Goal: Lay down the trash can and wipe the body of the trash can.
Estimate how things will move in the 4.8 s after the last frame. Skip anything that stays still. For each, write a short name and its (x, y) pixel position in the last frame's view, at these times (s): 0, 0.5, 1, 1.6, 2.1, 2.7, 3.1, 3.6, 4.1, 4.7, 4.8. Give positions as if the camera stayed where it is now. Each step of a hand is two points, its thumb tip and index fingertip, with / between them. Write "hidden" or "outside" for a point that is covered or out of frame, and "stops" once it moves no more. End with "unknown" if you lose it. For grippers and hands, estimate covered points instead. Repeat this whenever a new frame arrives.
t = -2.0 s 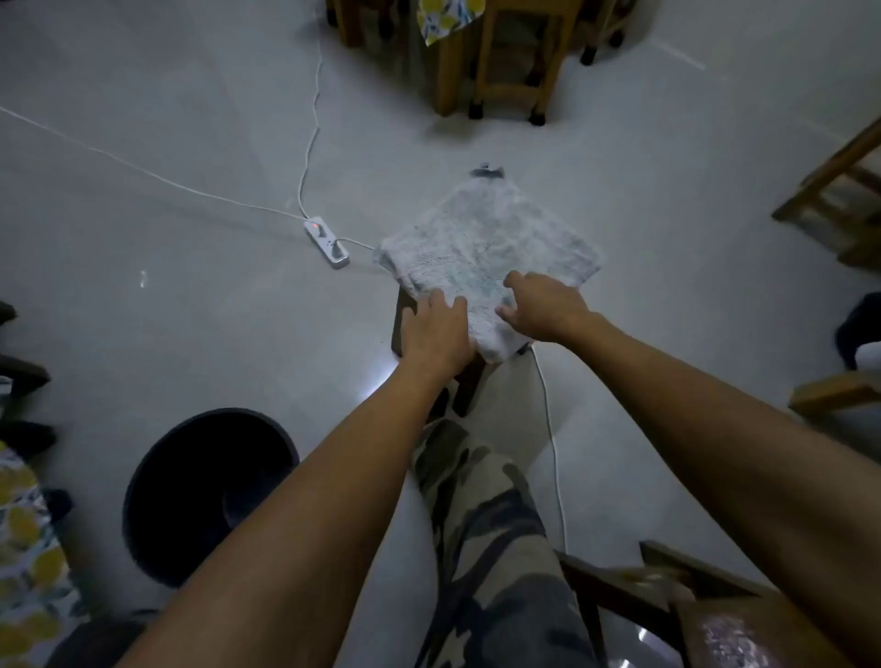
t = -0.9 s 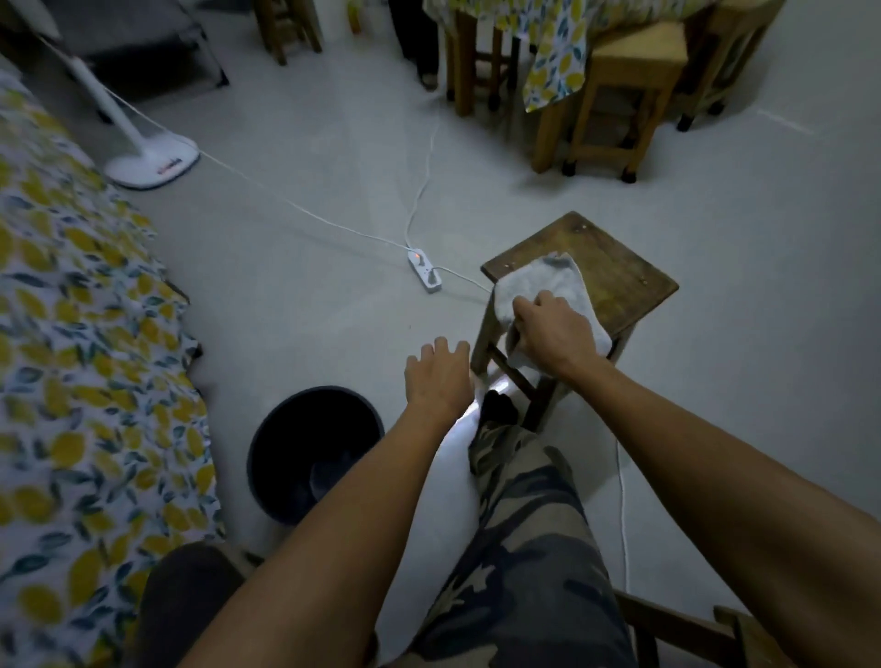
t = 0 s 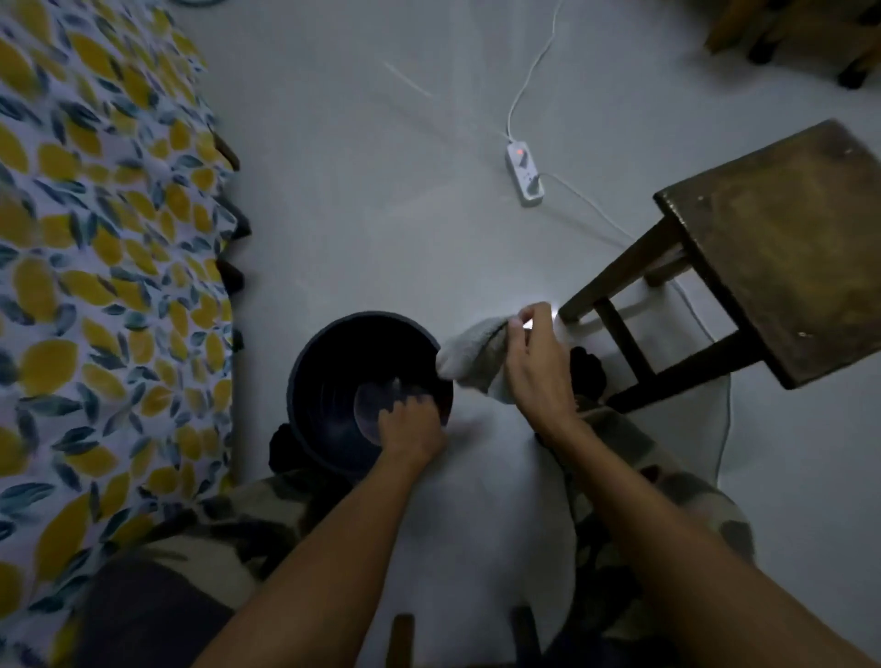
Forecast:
light grey rag: (482, 355) (509, 328) (518, 322) (427, 379) (417, 375) (463, 329) (443, 345) (438, 357) (466, 355) (465, 350) (451, 342)
black plastic trash can: (369, 394) (362, 387) (452, 369) (438, 370) (435, 365) (432, 376) (440, 379) (448, 380) (442, 384) stops
left hand: (446, 425)/(424, 401) (437, 389)/(428, 383) (399, 355)/(399, 358) (390, 338)/(384, 317) (380, 319)/(381, 309) (392, 315)/(380, 298) (383, 327)/(372, 310) (397, 330)/(387, 313) (393, 329)/(385, 310) (402, 331)/(387, 323) (400, 332)/(388, 322)
right hand: (516, 316)/(518, 321) (532, 305)/(533, 309) (559, 297)/(556, 302) (414, 387)/(413, 388) (408, 379)/(419, 352) (462, 324)/(476, 311) (407, 323)/(417, 314) (407, 363)/(416, 338) (432, 355)/(440, 337) (428, 346)/(429, 332) (411, 331)/(409, 318)

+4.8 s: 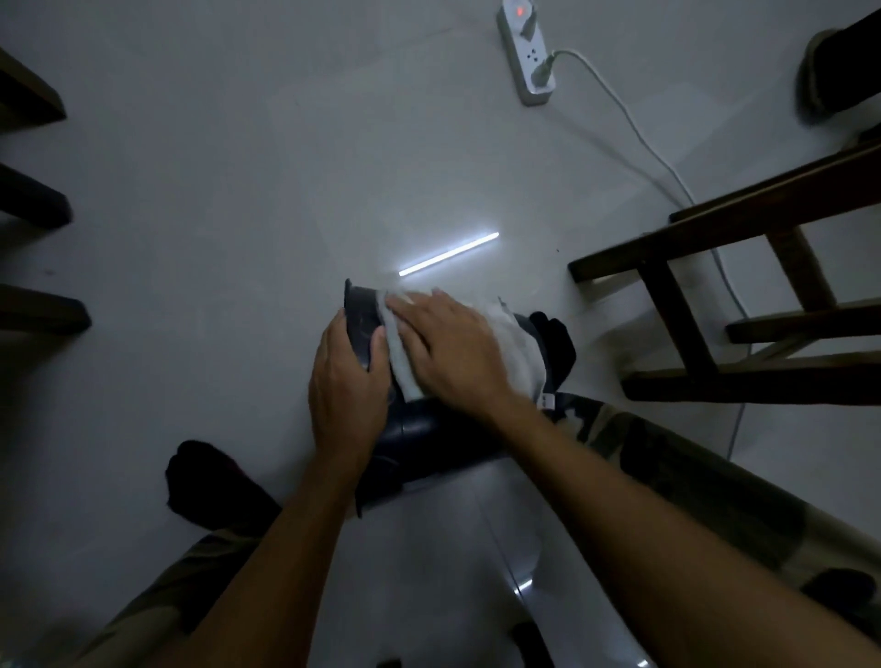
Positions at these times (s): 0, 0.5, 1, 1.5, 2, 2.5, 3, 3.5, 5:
light grey rag: (471, 347) (488, 348) (506, 339) (453, 432) (483, 402) (467, 377) (457, 371) (421, 371) (495, 315)
black plastic trash can: (440, 394) (444, 398) (442, 366) (397, 427) (398, 437) (399, 437) (391, 445) (381, 473) (370, 372)
left hand: (378, 328)/(352, 306) (398, 343)/(353, 316) (394, 332)/(343, 282) (398, 479)/(353, 330) (391, 506)/(348, 355) (388, 495)/(366, 336) (388, 523)/(352, 372) (407, 554)/(338, 420) (363, 470)/(327, 401)
right hand: (397, 325)/(388, 298) (412, 319)/(402, 302) (452, 296)/(442, 280) (395, 472)/(387, 420) (450, 385)/(457, 347) (420, 353)/(429, 332) (390, 344)/(402, 344) (350, 374)/(353, 373) (487, 305)/(478, 287)

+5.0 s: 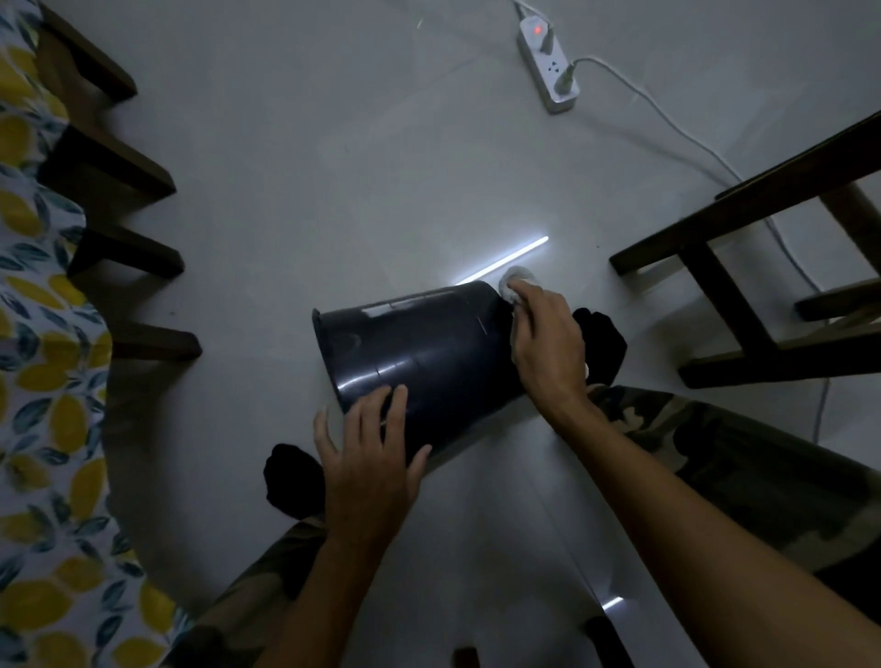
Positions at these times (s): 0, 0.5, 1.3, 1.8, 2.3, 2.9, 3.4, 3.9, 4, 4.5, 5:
light grey rag: (530, 310) (451, 395) (445, 373) (467, 397) (517, 376) (517, 323) (507, 374) (470, 343) (502, 338) (450, 353) (492, 367)
black plastic trash can: (424, 369) (430, 420) (430, 416) (433, 421) (430, 422) (429, 337) (447, 379) (438, 378) (432, 373) (445, 380) (455, 383)
left hand: (424, 455)/(389, 395) (450, 447)/(384, 381) (446, 464)/(356, 382) (458, 470)/(365, 395) (461, 478)/(366, 389) (419, 419)/(375, 333) (446, 434)/(377, 326) (440, 438)/(366, 334) (442, 437)/(368, 331) (450, 457)/(372, 363) (456, 475)/(382, 374)
right hand: (522, 301)/(513, 287) (395, 430)/(388, 387) (401, 386)/(395, 359) (425, 449)/(413, 401) (482, 307)/(484, 304) (526, 276)/(528, 263) (494, 394)/(495, 358) (426, 323)/(428, 297) (456, 298)/(458, 281) (400, 356)/(396, 324) (434, 382)/(431, 348)

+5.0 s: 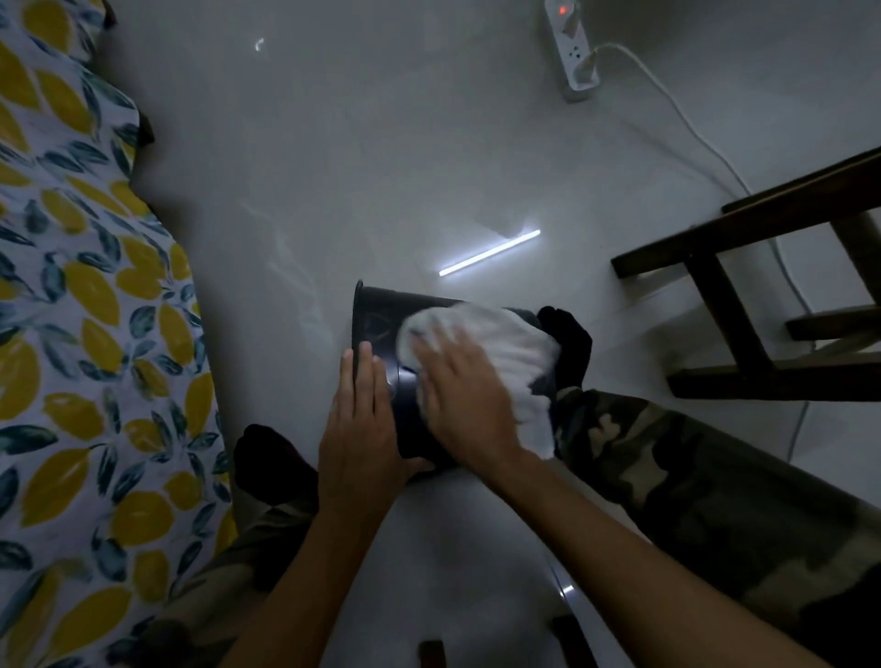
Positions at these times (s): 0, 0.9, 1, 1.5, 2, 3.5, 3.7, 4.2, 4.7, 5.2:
light grey rag: (489, 365) (492, 347) (511, 348) (493, 347) (516, 342) (426, 371) (413, 337) (481, 321) (437, 315) (503, 328)
black plastic trash can: (447, 379) (445, 378) (446, 375) (448, 379) (441, 365) (414, 360) (407, 356) (397, 348) (408, 346) (415, 353)
left hand: (442, 476)/(371, 364) (449, 469)/(378, 356) (448, 471)/(376, 357) (454, 469)/(379, 358) (460, 443)/(379, 338) (412, 403)/(332, 325) (401, 390)/(330, 315) (406, 396)/(324, 288) (412, 404)/(330, 300) (420, 399)/(347, 280)
right hand: (426, 377)/(425, 340) (453, 283)/(461, 290) (477, 291)/(485, 296) (436, 287)/(443, 287) (487, 326)/(497, 293) (387, 411)/(374, 367) (357, 366)/(354, 327) (456, 246)/(455, 240) (391, 312)/(387, 287) (511, 241)/(507, 251)

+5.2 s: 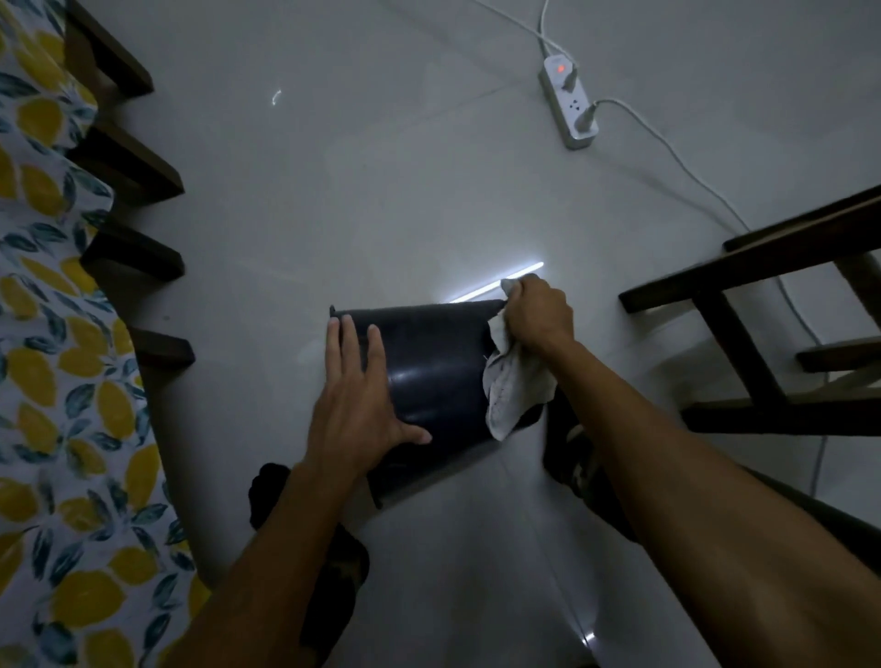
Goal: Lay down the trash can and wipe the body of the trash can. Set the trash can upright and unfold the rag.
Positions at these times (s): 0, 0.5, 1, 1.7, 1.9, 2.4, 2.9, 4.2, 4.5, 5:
light grey rag: (516, 365) (534, 378) (473, 422) (522, 410) (479, 386) (521, 396) (579, 436) hidden hidden hidden
black plastic trash can: (434, 393) (443, 362) (446, 430) (445, 430) (445, 418) (381, 367) (401, 411) stops
left hand: (438, 438)/(368, 323) (436, 443)/(386, 356) (455, 489)/(381, 375) (459, 498)/(377, 381) (467, 482)/(377, 378) (472, 438)/(505, 372) (520, 504)/(541, 446) unknown
right hand: (521, 282)/(518, 291) (562, 316)/(552, 327) (420, 459)/(416, 408) (469, 437)/(469, 393) (435, 393)/(425, 360) (530, 360)/(524, 340) (598, 416)/(599, 377) unknown

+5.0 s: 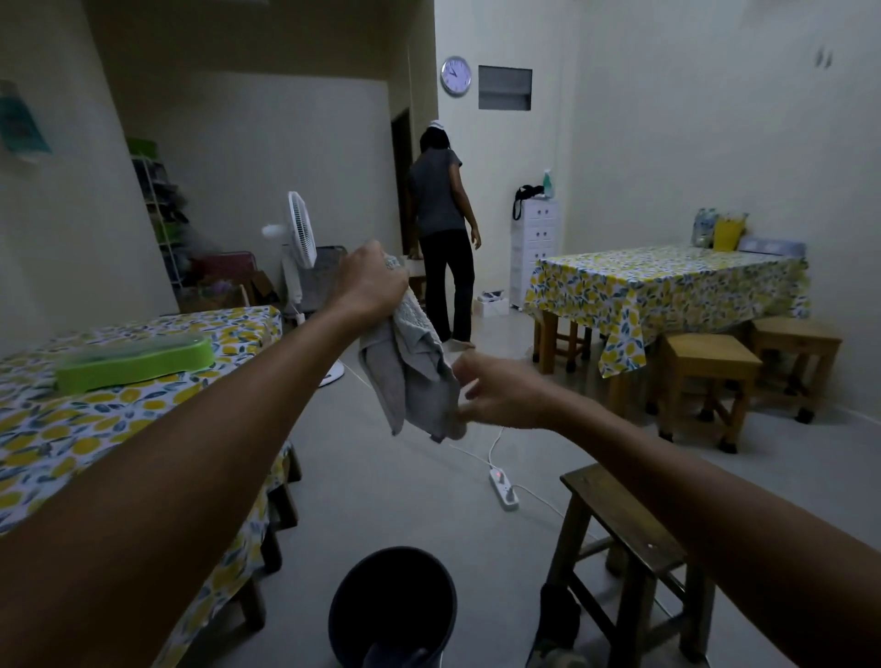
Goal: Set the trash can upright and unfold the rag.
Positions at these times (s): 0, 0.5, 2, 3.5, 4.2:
light grey rag: (410, 361) (426, 380) (492, 441) (613, 482) (648, 512)
left hand: (400, 263)/(386, 266) (433, 290)/(419, 322) (456, 332)/(469, 344) (552, 419)/(554, 419) (637, 432)/(640, 434)
right hand: (451, 412)/(450, 382) (516, 286)/(509, 297) (498, 450)/(491, 432) (646, 467)/(654, 470) (716, 489)/(726, 496)

